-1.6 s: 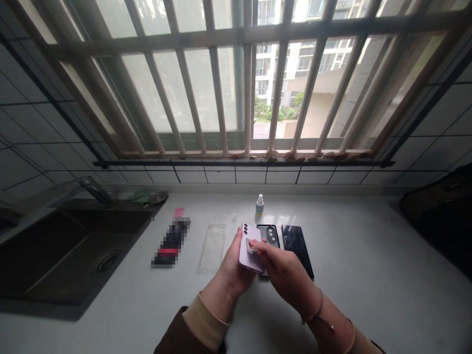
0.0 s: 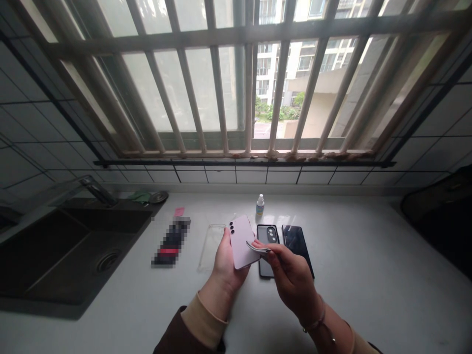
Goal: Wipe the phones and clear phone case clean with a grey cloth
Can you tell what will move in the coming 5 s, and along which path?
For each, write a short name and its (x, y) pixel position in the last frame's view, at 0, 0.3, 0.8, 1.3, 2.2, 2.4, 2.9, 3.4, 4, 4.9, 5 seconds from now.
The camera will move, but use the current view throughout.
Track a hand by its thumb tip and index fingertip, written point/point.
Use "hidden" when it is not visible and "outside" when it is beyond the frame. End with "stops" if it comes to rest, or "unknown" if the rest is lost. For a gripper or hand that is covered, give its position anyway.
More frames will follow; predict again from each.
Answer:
lilac smartphone: (243, 242) (238, 239) (240, 233) (240, 235) (251, 240) (257, 251) (254, 257) (249, 244) (255, 250) (241, 244) (243, 244)
grey cleaning cloth: (258, 248) (265, 245) (271, 242) (270, 242) (287, 233) (286, 233) (256, 260) (263, 260) (261, 261) (275, 269) (271, 268)
left hand: (230, 227)/(248, 224) (223, 225)/(241, 223) (233, 222)/(238, 227) (233, 226)/(244, 230) (238, 226)/(253, 236) (246, 228)/(260, 240) (249, 230)/(254, 242) (236, 226)/(245, 235) (253, 233)/(259, 243) (249, 230)/(239, 226) (246, 227)/(238, 225)
right hand: (270, 256)/(258, 248) (274, 239)/(264, 240) (279, 233)/(271, 235) (279, 240)/(270, 237) (299, 228)/(289, 228) (297, 235)/(289, 231) (269, 271)/(259, 266) (276, 265)/(263, 258) (276, 267)/(264, 258) (264, 259)/(264, 260) (263, 253)/(260, 260)

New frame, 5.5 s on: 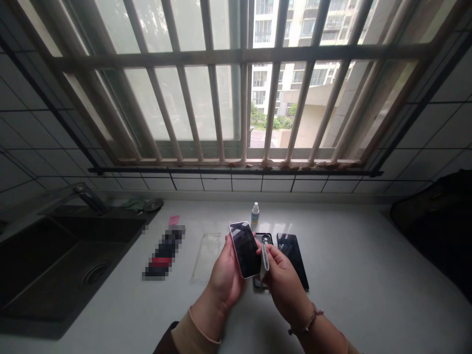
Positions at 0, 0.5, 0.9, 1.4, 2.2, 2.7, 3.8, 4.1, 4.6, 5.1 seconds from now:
lilac smartphone: (246, 250) (254, 263) (254, 268) (241, 254) (257, 278) (250, 266) (252, 271) (240, 257) (238, 255) (241, 259)
grey cleaning cloth: (265, 262) (280, 241) (259, 241) (243, 264) (269, 242) (244, 262) (248, 256) (238, 279) (274, 244) (274, 222)
left hand: (232, 235)/(251, 231) (241, 239)/(263, 243) (247, 242)/(265, 242) (231, 237)/(250, 237) (247, 243)/(272, 256) (238, 239)/(261, 244) (241, 238)/(264, 242) (226, 234)/(246, 236) (226, 235)/(245, 238) (229, 236)/(248, 243)
right hand: (263, 249)/(258, 256) (290, 237)/(284, 235) (268, 250)/(259, 241) (254, 271)/(244, 264) (279, 243)/(272, 240) (254, 269)/(241, 260) (258, 263)/(247, 256) (249, 284)/(237, 282) (281, 237)/(276, 242) (274, 216)/(273, 218)

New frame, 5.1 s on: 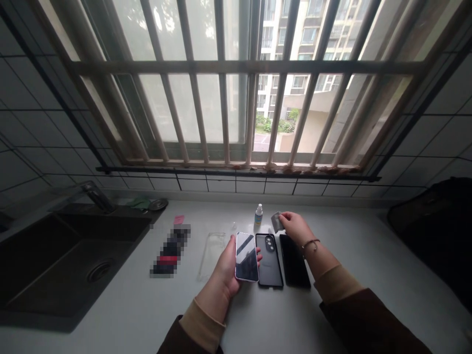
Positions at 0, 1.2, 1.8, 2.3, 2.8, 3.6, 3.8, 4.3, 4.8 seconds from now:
grey cleaning cloth: (277, 222) (260, 263) (259, 260) (254, 258) (249, 256) (279, 249) (278, 249) (273, 244) (272, 240)
black-rimmed translucent phone case: (269, 261) (269, 261) (269, 261) (269, 261) (269, 261) (269, 261) (271, 258) (269, 252) (268, 237)
left hand: (236, 234)/(253, 241) (241, 237)/(240, 239) (249, 254)/(242, 255) (245, 279)/(244, 257) (246, 280)/(242, 260) (256, 252)/(251, 264) (268, 265)/(259, 276) (258, 263)/(258, 267) (258, 251)/(257, 259)
right hand: (278, 216)/(276, 219) (260, 251)/(254, 255) (257, 249)/(256, 253) (256, 251)/(253, 257) (252, 253)/(253, 262) (282, 241)/(281, 249) (280, 245)/(279, 251) (279, 240)/(277, 245) (277, 236)/(273, 242)

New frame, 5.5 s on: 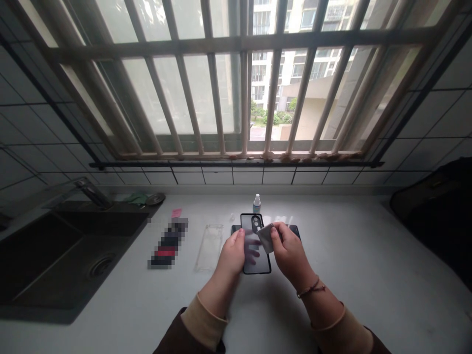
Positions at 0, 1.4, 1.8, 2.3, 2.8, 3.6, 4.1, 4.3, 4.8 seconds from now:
grey cleaning cloth: (266, 237) (256, 230) (245, 254) (270, 230) (258, 231) (254, 246) (254, 234) (247, 248) (250, 256)
left hand: (245, 227)/(252, 233) (248, 231)/(270, 240) (241, 227)/(261, 231) (240, 225)/(260, 231) (251, 232)/(269, 237) (241, 226)/(260, 231) (248, 230)/(268, 234) (245, 227)/(264, 234) (243, 227)/(260, 232)
right hand: (273, 228)/(268, 234) (260, 240)/(251, 240) (250, 258)/(243, 262) (278, 226)/(273, 225) (264, 239)/(254, 233) (264, 241)/(258, 241) (262, 244)/(250, 239) (255, 257)/(245, 255) (259, 253)/(256, 261)

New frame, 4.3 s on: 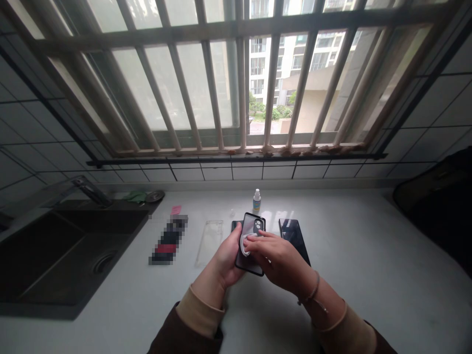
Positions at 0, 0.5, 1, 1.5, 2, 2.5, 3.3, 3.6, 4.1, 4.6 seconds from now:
grey cleaning cloth: (247, 244) (250, 251) (259, 229) (242, 257) (255, 264) (279, 221) (247, 259) (275, 222) (259, 232) (250, 247)
black-rimmed translucent phone case: (251, 244) (250, 241) (256, 249) (249, 241) (249, 246) (258, 256) (249, 243) (256, 252) (254, 249) (249, 242)
left hand: (245, 223)/(264, 230) (242, 223)/(260, 227) (251, 228)/(269, 234) (243, 224)/(259, 228) (244, 226)/(261, 231) (250, 230)/(275, 244) (241, 225)/(260, 231) (248, 228)/(271, 243) (248, 229)/(266, 235) (241, 224)/(259, 227)
right hand: (255, 252)/(244, 251) (258, 249)/(256, 256) (266, 233)/(256, 228) (253, 259)/(242, 260) (260, 264)/(256, 270) (288, 219)/(283, 219) (254, 258)/(249, 265) (280, 221)/(275, 220) (264, 237)/(255, 237) (255, 253)/(247, 254)

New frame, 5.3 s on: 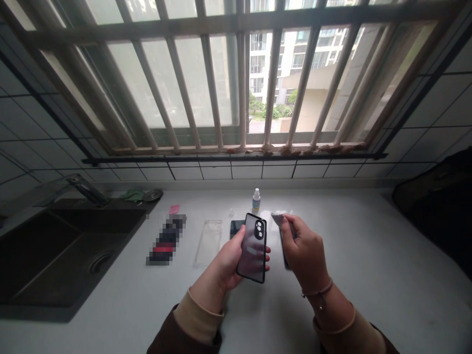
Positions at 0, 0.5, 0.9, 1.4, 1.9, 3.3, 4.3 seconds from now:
grey cleaning cloth: (278, 219) (254, 238) (252, 258) (281, 224) (275, 220) (249, 264) (283, 220)
black-rimmed translucent phone case: (253, 248) (251, 246) (243, 237) (251, 243) (256, 252) (228, 227) (257, 260)
left hand: (245, 227)/(265, 240) (243, 227)/(259, 231) (233, 222)/(252, 230) (245, 229)/(255, 230) (251, 233)/(258, 236) (216, 223)/(228, 216) (251, 231)/(276, 240)
right hand: (284, 222)/(281, 218) (261, 243)/(256, 247) (256, 258)/(255, 264) (291, 216)/(284, 218) (282, 220)/(277, 218) (256, 252)/(249, 252) (294, 213)/(289, 214)

